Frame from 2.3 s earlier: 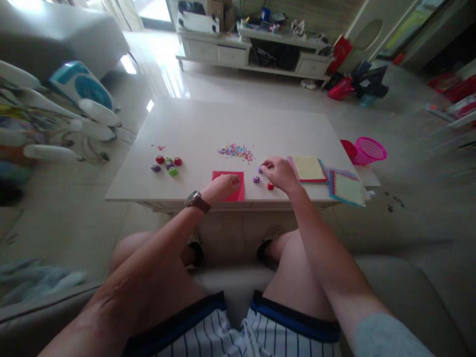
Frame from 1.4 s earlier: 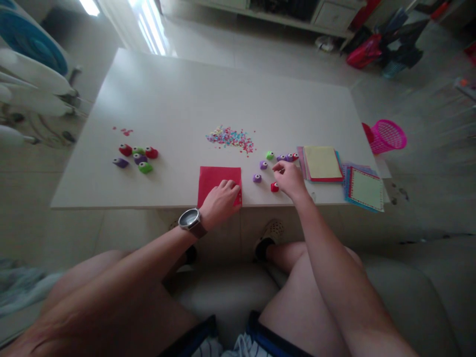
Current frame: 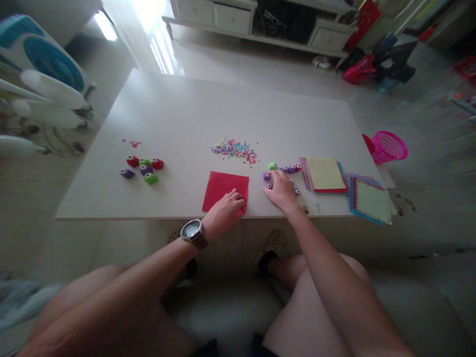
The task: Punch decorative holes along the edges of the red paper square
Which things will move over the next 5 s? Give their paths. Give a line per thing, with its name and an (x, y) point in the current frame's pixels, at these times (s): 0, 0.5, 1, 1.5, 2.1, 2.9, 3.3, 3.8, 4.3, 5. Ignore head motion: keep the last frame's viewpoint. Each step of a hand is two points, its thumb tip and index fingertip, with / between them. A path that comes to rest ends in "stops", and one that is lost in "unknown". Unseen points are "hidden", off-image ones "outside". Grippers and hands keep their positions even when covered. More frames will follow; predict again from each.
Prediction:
purple craft punch: (269, 185) (267, 188) (259, 187) (214, 182) (191, 176) (163, 168) stops
purple craft punch: (266, 176) (266, 176) (266, 176) (266, 176) (266, 176) (266, 176) (266, 176) (265, 175) (260, 187) (255, 188)
left hand: (242, 211)/(245, 211) (240, 214)/(246, 209) (241, 207)/(245, 202) (218, 184)/(217, 177) (198, 184)/(200, 178) (239, 210)/(245, 201) (237, 214)/(245, 202) (236, 213)/(243, 204) (237, 205)/(242, 207) (237, 200)/(241, 201)
right hand: (268, 186)/(266, 176) (273, 189)/(265, 182) (260, 192)/(255, 184) (239, 195)/(230, 186) (239, 196)/(232, 194) (266, 184)/(264, 185) (246, 199)/(244, 199) (257, 189)/(256, 179) (265, 189)/(255, 185) (253, 193)/(253, 192)

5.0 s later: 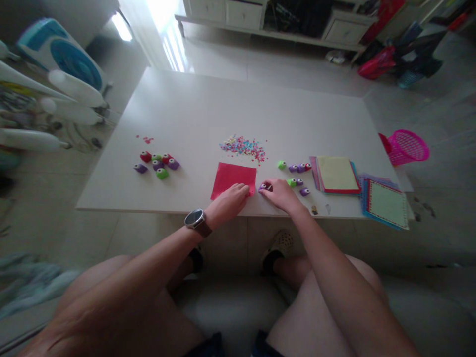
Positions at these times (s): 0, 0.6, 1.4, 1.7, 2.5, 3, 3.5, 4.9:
purple craft punch: (263, 186) (259, 188) (257, 192) (257, 193) (255, 191) (254, 192) (255, 191) (273, 182)
left hand: (245, 198)/(249, 199) (245, 198)/(249, 200) (244, 204)/(251, 201) (244, 204)/(251, 201) (242, 206)/(252, 201) (241, 206)/(252, 193) (241, 205)/(257, 189) (237, 202)/(251, 199)
right hand: (261, 191)/(260, 190) (258, 192)/(257, 192) (257, 189)/(256, 191) (257, 191)/(256, 193) (255, 191)/(253, 192) (254, 190)/(253, 190) (254, 191)/(253, 189) (275, 186)/(270, 183)

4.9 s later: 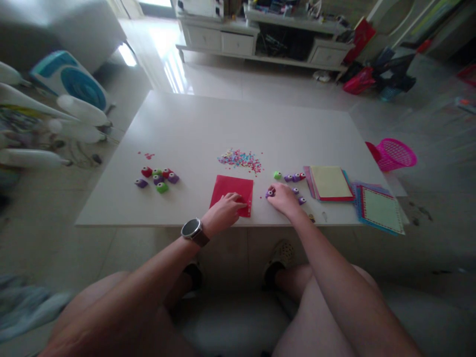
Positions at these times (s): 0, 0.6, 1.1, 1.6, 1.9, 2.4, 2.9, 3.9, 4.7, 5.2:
purple craft punch: (270, 192) (267, 194) (267, 194) (266, 194) (267, 192) (267, 190) (265, 191) (195, 184) (186, 182) (179, 180)
green craft punch: (288, 191) (288, 191) (288, 191) (288, 191) (288, 191) (288, 191) (288, 191) (288, 191) (281, 191) (276, 192)
purple craft punch: (295, 190) (295, 190) (295, 190) (295, 190) (295, 190) (295, 190) (295, 190) (295, 190) (284, 190) (276, 189)
left hand: (235, 213)/(249, 210) (236, 213)/(248, 210) (236, 214)/(248, 210) (237, 214)/(248, 210) (237, 214)/(248, 210) (238, 213)/(248, 209) (239, 207)/(245, 204) (196, 187)/(196, 189) (190, 186)/(182, 185) (234, 204)/(238, 197)
right hand: (272, 196)/(267, 193) (268, 196)/(259, 186) (265, 198)/(255, 185) (270, 195)/(261, 195) (269, 194)/(260, 195) (271, 194)/(262, 188) (267, 195)/(263, 191) (244, 211)/(242, 207) (273, 187)/(270, 189) (279, 193)/(273, 189)

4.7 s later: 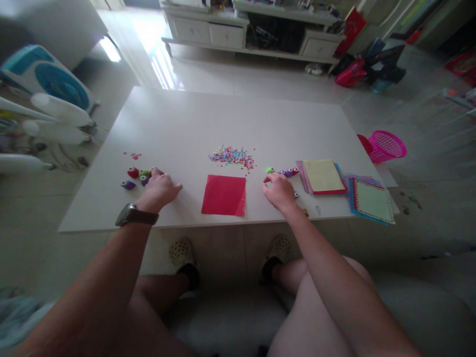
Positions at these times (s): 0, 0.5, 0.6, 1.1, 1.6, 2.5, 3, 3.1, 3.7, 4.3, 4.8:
green craft punch: (273, 187) (270, 187) (263, 190) (262, 191) (262, 192) (257, 193) (256, 194) (256, 194) (252, 199) stops
purple craft punch: (277, 185) (269, 185) (267, 185) (260, 184) stops
left hand: (181, 185)/(172, 185) (227, 202)/(231, 195) (235, 213)/(240, 201) (237, 222)/(245, 208) (240, 218)/(243, 215) (241, 209)/(243, 212) (240, 209)/(242, 213) (240, 209)/(242, 213) (243, 214)/(243, 216) (239, 216)/(246, 209) (240, 216)/(248, 209)
right hand: (266, 183)/(263, 185) (272, 188)/(267, 185) (268, 189)/(261, 185) (267, 191)/(258, 184) (268, 194)/(266, 189) (255, 199)/(257, 196) (255, 199)/(258, 196) (255, 199)/(257, 196) (254, 203)/(253, 199) (251, 198)/(251, 199) (250, 198)/(249, 199)

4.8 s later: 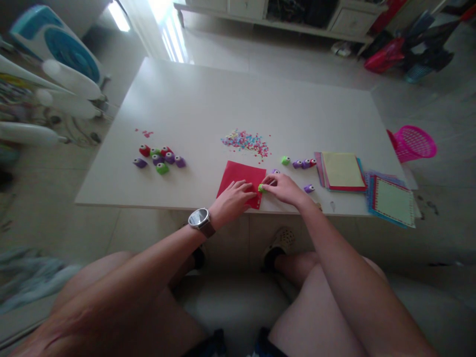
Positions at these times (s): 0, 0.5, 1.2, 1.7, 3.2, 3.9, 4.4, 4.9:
left hand: (250, 205)/(259, 199) (251, 205)/(259, 194) (252, 205)/(264, 187) (250, 204)/(262, 182) (246, 205)/(254, 191) stops
right hand: (262, 187)/(261, 188) (261, 187)/(262, 187) (263, 187)/(263, 187) (265, 186)/(265, 186) (279, 182)/(272, 186) (276, 179)/(268, 168) (265, 182)/(255, 169) (275, 179)/(271, 174)

